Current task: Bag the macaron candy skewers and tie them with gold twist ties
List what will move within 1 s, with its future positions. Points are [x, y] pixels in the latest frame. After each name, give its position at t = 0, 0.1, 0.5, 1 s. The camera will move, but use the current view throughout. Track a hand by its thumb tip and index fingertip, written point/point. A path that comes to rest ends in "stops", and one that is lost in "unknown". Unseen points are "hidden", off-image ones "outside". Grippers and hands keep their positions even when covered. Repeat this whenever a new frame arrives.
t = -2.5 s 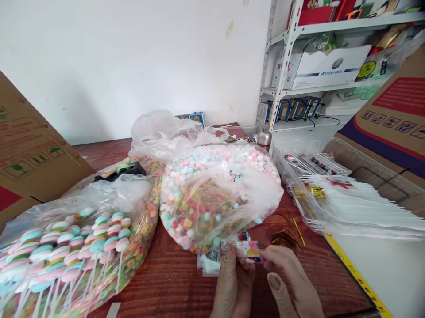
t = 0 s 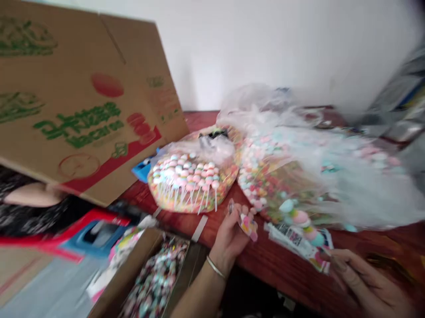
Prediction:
pastel candy skewer: [301, 221] [292, 219] [270, 215] [246, 210]
clear printed candy bag: [244, 221] [199, 231] [138, 267] [143, 264]
left hand: [233, 211]/[234, 217] [193, 221]/[195, 224] [127, 263]/[131, 267] [136, 257]/[140, 262]

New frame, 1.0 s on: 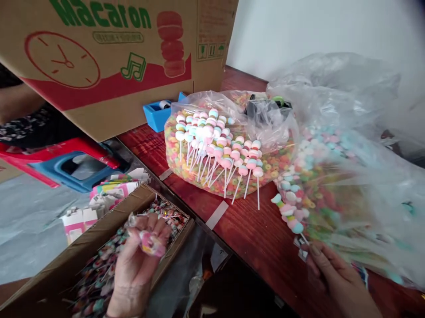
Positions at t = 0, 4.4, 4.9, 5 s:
pastel candy skewer: [289, 213] hidden outside outside
clear printed candy bag: [147, 239] outside outside outside
left hand: [140, 230]/[142, 233] outside outside outside

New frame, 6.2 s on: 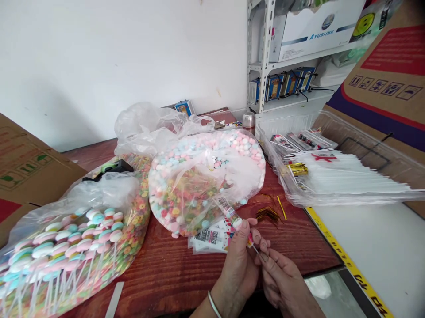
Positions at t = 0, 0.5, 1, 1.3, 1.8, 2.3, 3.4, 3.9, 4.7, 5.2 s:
pastel candy skewer: [240, 227] [240, 236] [239, 231] [233, 216] [239, 216] [247, 219] [255, 223] [256, 217] [256, 210] [249, 266]
clear printed candy bag: [235, 222] [234, 229] [237, 229] [233, 216] [240, 218] [248, 222] [254, 224] [256, 218] [256, 211] [249, 264]
gold twist tie: hidden hidden hidden hidden hidden hidden [273, 224] [243, 220] [248, 226] [254, 244]
left hand: [242, 221]/[253, 220] [224, 206]/[233, 207] [238, 215]/[243, 215] [249, 226]/[260, 228] [256, 239]/[257, 227] [257, 242]/[264, 236] [237, 231]/[245, 228] [244, 231]/[247, 224] [245, 229]/[253, 227] [251, 243]/[260, 239]
right hand: [264, 253]/[258, 268] [266, 261]/[260, 276] [258, 260]/[256, 269] [256, 250]/[250, 233] [261, 238]/[256, 242] [262, 243]/[250, 251] [275, 232]/[274, 239] [248, 230]/[249, 243] [253, 230]/[249, 233] [258, 238]/[255, 243]

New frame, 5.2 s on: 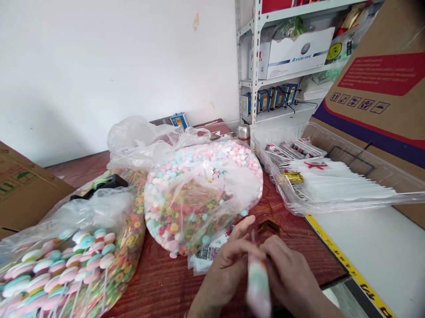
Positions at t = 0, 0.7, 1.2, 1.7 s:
pastel candy skewer: [258, 284] [242, 277] hidden hidden
clear printed candy bag: [258, 283] [243, 282] hidden hidden
gold twist tie: [260, 259] outside hidden hidden
clear printed candy bag: hidden [210, 268] [210, 268] [216, 257]
left hand: [258, 258]/[267, 253] outside/[272, 287] unknown

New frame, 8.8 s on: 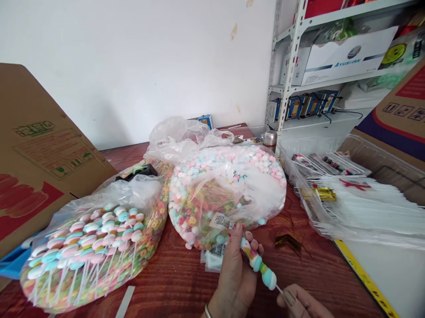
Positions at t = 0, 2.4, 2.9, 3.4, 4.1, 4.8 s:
pastel candy skewer: hidden [270, 262] [267, 259] [265, 254] [259, 239] [256, 236]
clear printed candy bag: [230, 228] [250, 233] [250, 232] [254, 237] [260, 242] [257, 240]
left hand: [241, 225]/[244, 227] [248, 233]/[260, 235] [247, 228]/[260, 236] [255, 233]/[264, 238] [265, 237]/[272, 236] [269, 257]/[279, 254]

